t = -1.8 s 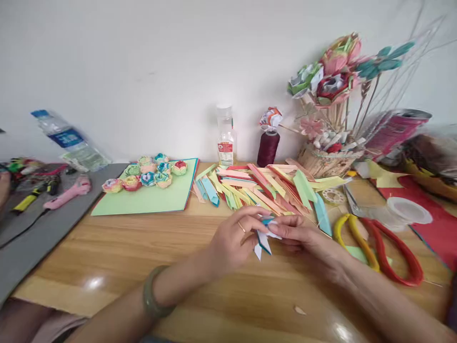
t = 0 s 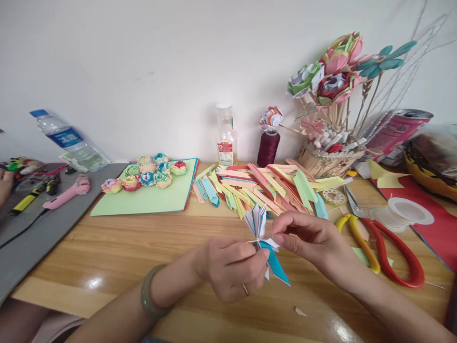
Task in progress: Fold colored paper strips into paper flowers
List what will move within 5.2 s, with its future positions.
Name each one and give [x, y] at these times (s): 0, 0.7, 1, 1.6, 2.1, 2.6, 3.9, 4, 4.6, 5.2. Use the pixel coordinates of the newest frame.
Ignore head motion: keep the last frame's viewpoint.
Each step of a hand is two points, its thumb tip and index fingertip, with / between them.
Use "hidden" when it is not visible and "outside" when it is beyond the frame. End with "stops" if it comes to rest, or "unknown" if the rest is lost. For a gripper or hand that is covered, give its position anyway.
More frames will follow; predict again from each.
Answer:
white and blue folded paper flower: [261, 242] [263, 234] [262, 233] [263, 226] [260, 219] [268, 236] [266, 241] [264, 239] stops
left hand: [265, 270]/[264, 290] [261, 235]/[264, 245] [262, 237]/[264, 244] [262, 223]/[251, 222] [258, 219]/[248, 195] [263, 237]/[262, 219] [273, 242]/[262, 233] [270, 236]/[261, 229] [267, 235]/[261, 228] [270, 236]/[258, 231]
right hand: [272, 234]/[271, 240] [276, 240]/[259, 232] [271, 233]/[266, 244] [281, 229]/[278, 237] [277, 217]/[269, 212] [275, 221]/[273, 232] [267, 232]/[264, 220] [266, 231]/[266, 223] [268, 234]/[268, 228] [270, 234]/[279, 237]

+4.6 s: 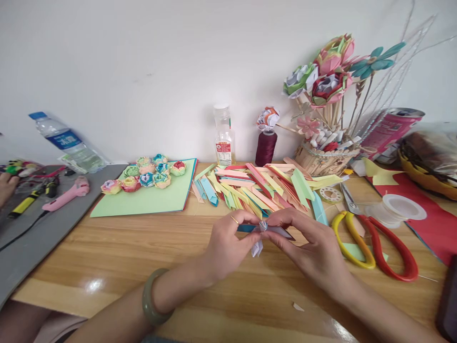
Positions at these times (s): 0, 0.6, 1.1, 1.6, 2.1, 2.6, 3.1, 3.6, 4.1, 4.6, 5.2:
white and blue folded paper flower: [261, 232] [262, 233] [260, 232] [260, 235] [261, 239] [262, 242] [259, 237] [260, 238] [259, 235] [260, 225] [257, 226]
left hand: [265, 233]/[259, 226] [267, 233]/[256, 229] [262, 230]/[261, 226] [268, 235]/[256, 232] [268, 237]/[257, 226] [268, 234]/[257, 226] [265, 233]/[255, 226] [261, 230]/[256, 229] [253, 219]/[259, 217] [256, 222]/[256, 213] [260, 222]/[256, 221]
right hand: [266, 231]/[266, 226] [268, 232]/[277, 234] [271, 226]/[277, 234] [268, 232]/[274, 235] [262, 229]/[271, 234] [262, 234]/[264, 232] [260, 228]/[262, 229] [266, 232]/[267, 232] [275, 229]/[267, 232] [280, 222]/[271, 228] [264, 226]/[260, 226]

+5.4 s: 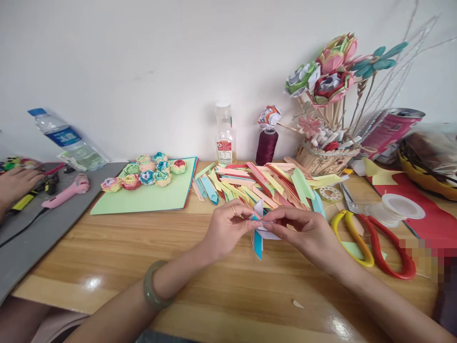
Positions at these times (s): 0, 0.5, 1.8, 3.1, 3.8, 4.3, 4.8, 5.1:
white and blue folded paper flower: [259, 227] [256, 224] [260, 221] [260, 223] [258, 224] [249, 221] [255, 239] [258, 235]
left hand: [263, 222]/[260, 220] [255, 214]/[256, 217] [262, 224]/[263, 209] [260, 219]/[263, 215] [260, 218]/[264, 212] [250, 205]/[251, 210] [260, 211]/[258, 227] [264, 218]/[259, 222]
right hand: [263, 223]/[262, 226] [265, 225]/[263, 224] [269, 221]/[266, 220] [272, 224]/[277, 222] [263, 225]/[263, 223] [273, 217]/[276, 233] [265, 216]/[267, 222] [267, 217]/[271, 220]

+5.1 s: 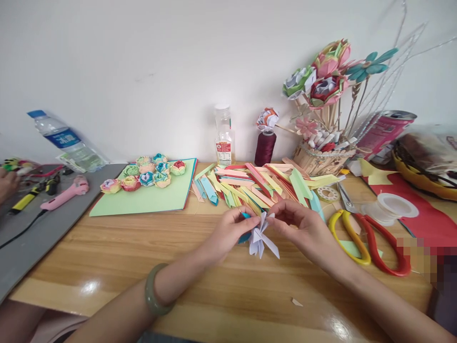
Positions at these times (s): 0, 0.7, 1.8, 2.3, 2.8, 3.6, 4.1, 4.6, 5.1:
white and blue folded paper flower: [258, 234] [260, 224] [259, 227] [262, 233] [266, 239] [257, 242] [257, 243] [256, 242] [257, 237]
left hand: [264, 217]/[258, 222] [262, 222]/[261, 213] [261, 226]/[258, 225] [267, 233]/[255, 232] [267, 231]/[256, 222] [264, 236]/[258, 230] [262, 236]/[259, 232] [261, 232]/[254, 228] [252, 223]/[261, 227]
right hand: [266, 216]/[270, 220] [278, 217]/[278, 222] [270, 225]/[268, 229] [265, 234]/[266, 233] [264, 228]/[270, 229] [260, 232]/[260, 236] [260, 234]/[259, 239] [262, 231]/[263, 238] [265, 225]/[266, 233]

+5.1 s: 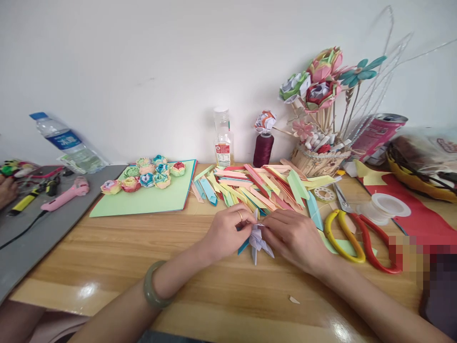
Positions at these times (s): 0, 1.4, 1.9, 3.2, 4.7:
white and blue folded paper flower: [256, 236] [257, 220] [255, 218] [255, 211] [264, 222]
left hand: [251, 223]/[259, 226] [251, 222]/[262, 223] [249, 215]/[251, 216] [247, 207]/[246, 208] [256, 219]/[246, 216]
right hand: [263, 225]/[265, 233] [266, 221]/[261, 215] [263, 220]/[266, 223] [284, 207]/[283, 202] [280, 197]/[267, 194]

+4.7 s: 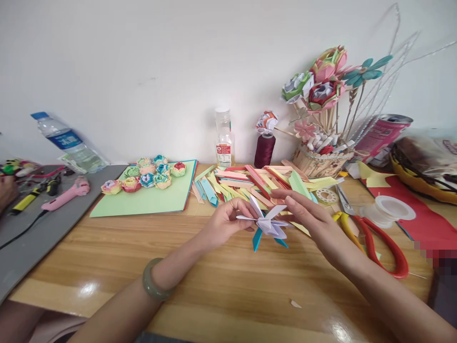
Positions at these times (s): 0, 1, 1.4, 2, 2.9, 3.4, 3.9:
left hand: [257, 221]/[247, 218] [259, 224]/[258, 217] [260, 230]/[267, 224] [260, 232]/[269, 225] [260, 233]/[263, 230] [261, 232]/[264, 230] [259, 232]/[262, 237]
right hand: [282, 199]/[268, 195] [264, 227]/[260, 215] [270, 232]/[270, 230] [271, 233]/[269, 235] [277, 236]/[272, 246] stops

